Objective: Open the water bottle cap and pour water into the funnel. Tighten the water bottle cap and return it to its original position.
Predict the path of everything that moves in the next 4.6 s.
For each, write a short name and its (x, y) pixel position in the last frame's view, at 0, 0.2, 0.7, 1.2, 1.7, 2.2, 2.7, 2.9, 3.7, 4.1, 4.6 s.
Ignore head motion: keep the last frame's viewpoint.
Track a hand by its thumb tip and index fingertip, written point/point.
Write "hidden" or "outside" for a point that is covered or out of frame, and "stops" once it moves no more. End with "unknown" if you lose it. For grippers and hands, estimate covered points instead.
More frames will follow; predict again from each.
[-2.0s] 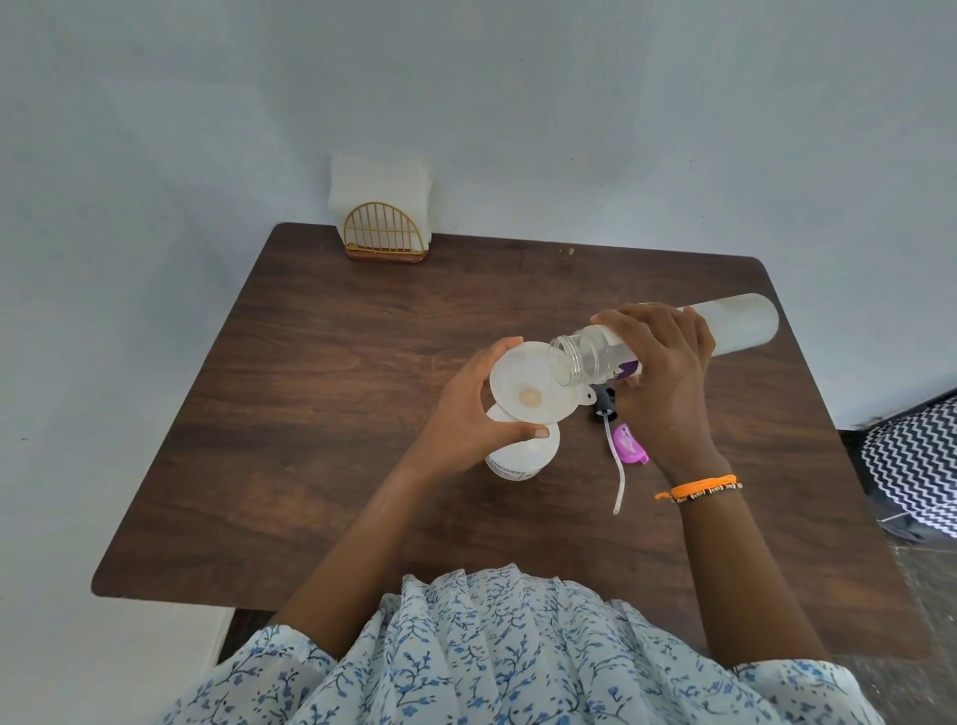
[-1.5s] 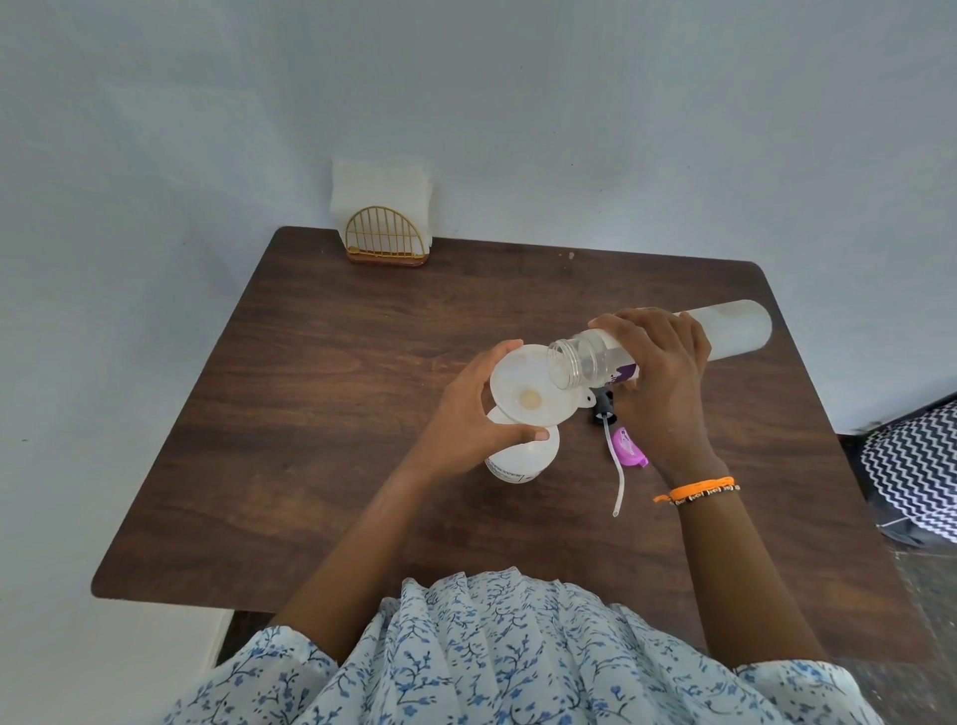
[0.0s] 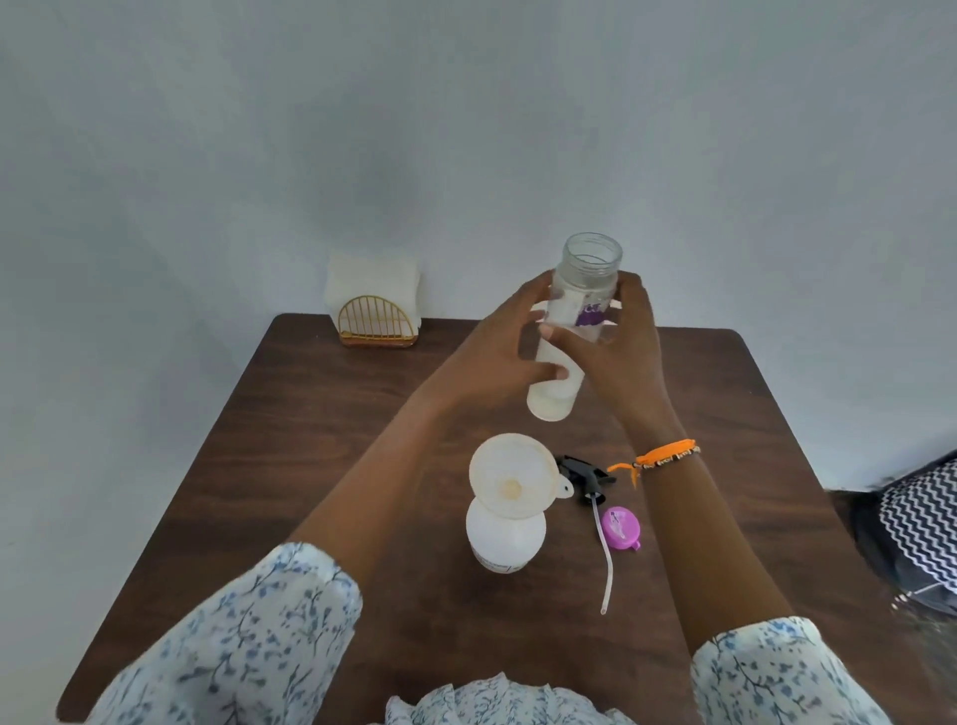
clear water bottle: (570, 333) (561, 322) (552, 345) (557, 327) (536, 263) (546, 248) (534, 241) (536, 241) (538, 238) (531, 231) (528, 236)
purple bottle cap: (621, 526) (621, 526) (615, 524) (639, 302) (570, 134) (576, 95) (568, 90) (580, 103) (578, 102) (559, 92) (554, 98)
left hand: (571, 370)/(564, 278) (586, 327)/(568, 275) (576, 353)/(558, 306) (579, 324)/(547, 275) (550, 231)/(555, 194) (568, 205)/(564, 168) (550, 199)/(555, 155) (554, 201)/(555, 161) (554, 198)/(556, 157) (546, 191)/(545, 152) (542, 195)/(540, 151)
right hand: (540, 324)/(587, 281) (562, 304)/(583, 273) (612, 541)/(614, 506) (632, 317)/(645, 278) (583, 137)/(554, 103) (595, 23)/(569, 84) (584, 103)/(568, 72) (552, 115)/(587, 69) (545, 109)/(599, 64) (567, 104)/(604, 67) (569, 113)/(575, 86)

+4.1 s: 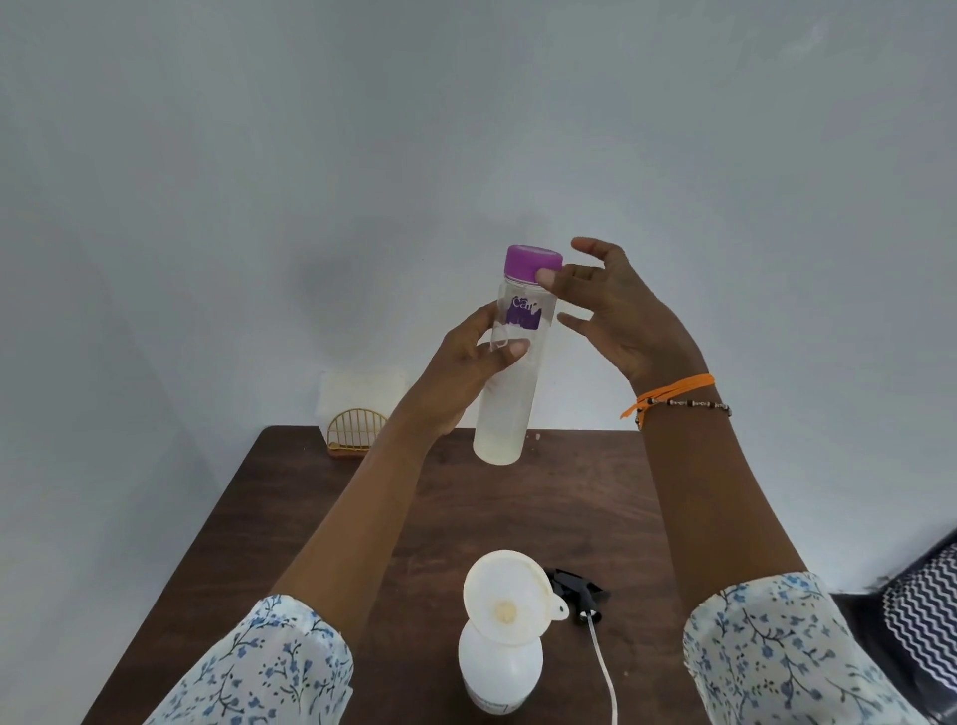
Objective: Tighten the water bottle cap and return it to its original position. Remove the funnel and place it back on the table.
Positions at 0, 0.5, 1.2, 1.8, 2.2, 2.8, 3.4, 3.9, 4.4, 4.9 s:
clear water bottle: (514, 363) (512, 368) (520, 377) (493, 408) (463, 410) (451, 407) stops
purple bottle cap: (532, 265) (529, 269) (536, 286) (505, 333) (461, 360) (451, 363) stops
white plastic funnel: (508, 596) (508, 596) (508, 596) (508, 596) (508, 596) (508, 596) (508, 596) (508, 596) (509, 594) (518, 574)
left hand: (526, 333)/(523, 301) (522, 335)/(519, 300) (539, 351)/(510, 314) (519, 400)/(483, 356) (445, 430)/(431, 408) (436, 442)/(428, 423) (451, 453)/(449, 438) (447, 598)/(470, 550) (515, 631)/(501, 599) (510, 624)/(497, 597)
right hand: (539, 271)/(565, 241) (541, 277)/(543, 254) (526, 285)/(529, 272) (484, 379)/(493, 350) (450, 397)/(467, 372) (442, 396)/(459, 376) (461, 420)/(480, 404) (541, 533)/(521, 519) (521, 649)/(526, 611) (532, 623)/(537, 601)

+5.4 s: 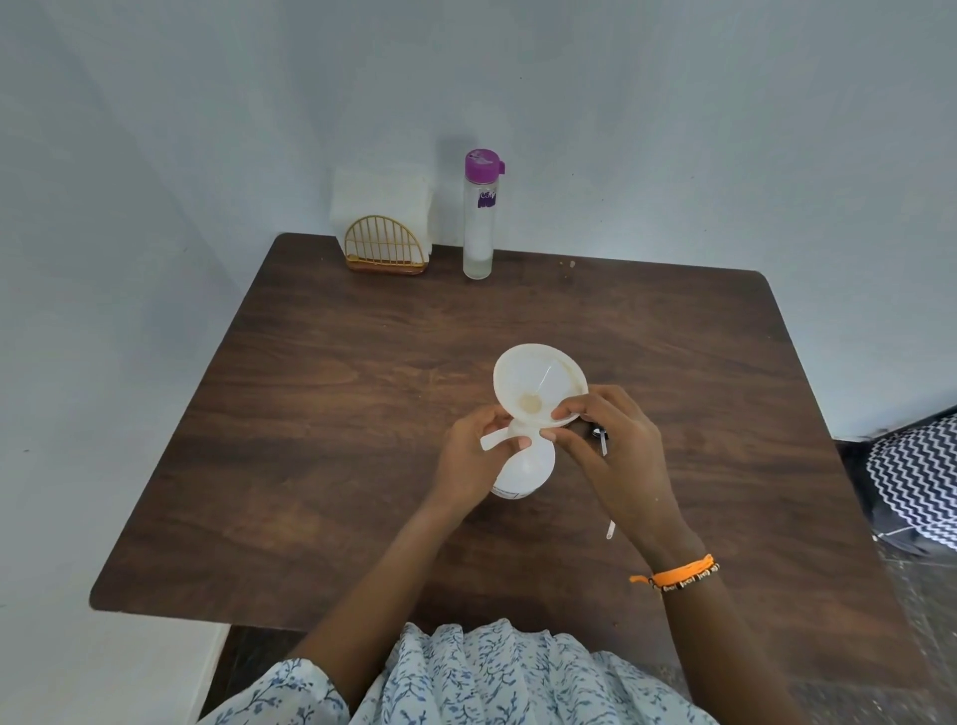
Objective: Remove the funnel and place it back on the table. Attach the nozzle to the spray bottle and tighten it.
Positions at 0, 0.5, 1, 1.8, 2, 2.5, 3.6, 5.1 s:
white plastic funnel: (540, 386) (528, 400) (537, 387) (552, 377) (563, 382) (558, 312) (533, 262) (549, 273)
black spray nozzle with tube: (597, 432) (597, 432) (597, 432) (597, 432) (597, 432) (597, 432) (597, 432) (583, 382)
left hand: (528, 431)/(518, 407) (530, 431)/(519, 403) (535, 430)/(525, 399) (533, 433)/(529, 401) (533, 435)/(528, 405) (523, 384)/(522, 369) (520, 324)/(526, 319) (537, 437)/(537, 415)
right hand: (550, 428)/(557, 413) (539, 439)/(549, 421) (547, 429)/(555, 411) (552, 421)/(560, 395) (557, 416)/(567, 391) (587, 315)/(593, 295) (555, 268)/(554, 262) (593, 391)/(587, 370)

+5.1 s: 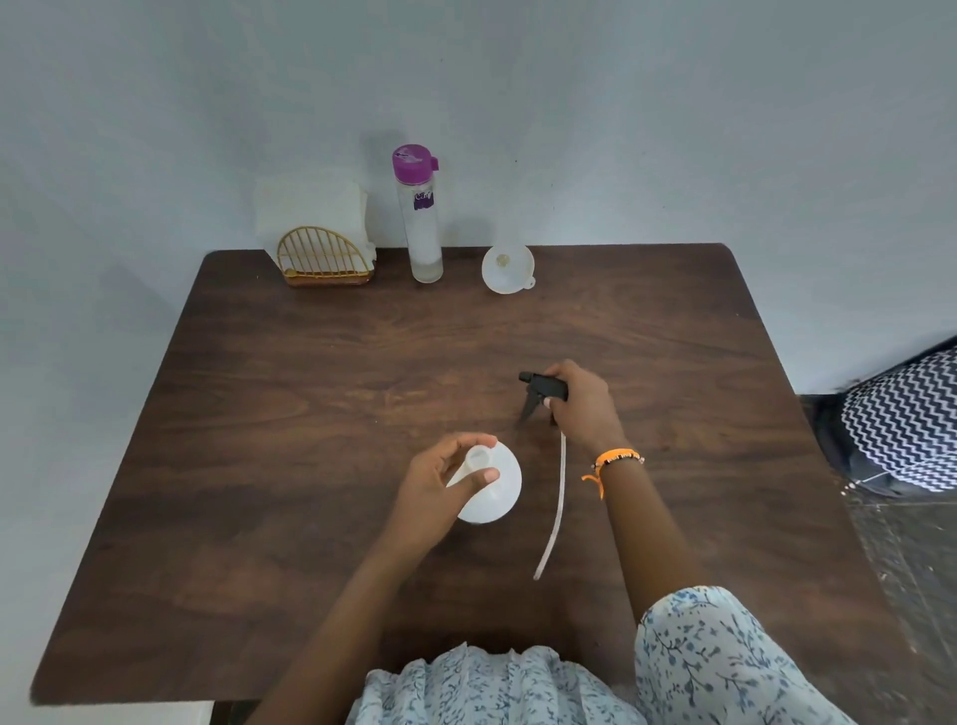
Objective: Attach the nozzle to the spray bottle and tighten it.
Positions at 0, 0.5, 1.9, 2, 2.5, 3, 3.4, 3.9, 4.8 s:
black spray nozzle with tube: (546, 390) (541, 308) (464, 433) (464, 439) (467, 444) (460, 435) (471, 440) (476, 436) (478, 432)
left hand: (495, 468)/(493, 444) (491, 469)/(491, 441) (488, 476)/(485, 449) (487, 475)/(483, 447) (485, 483)/(481, 451) (488, 477)/(481, 449) (489, 482)/(481, 448) (480, 481)/(484, 449) (488, 490)/(486, 454)
right hand: (557, 401)/(549, 378) (540, 327)/(550, 277) (479, 437)/(464, 399) (477, 441)/(459, 406) (474, 456)/(475, 441) (456, 467)/(465, 460) (508, 480)/(479, 464) (447, 479)/(494, 460) (474, 476)/(468, 456)

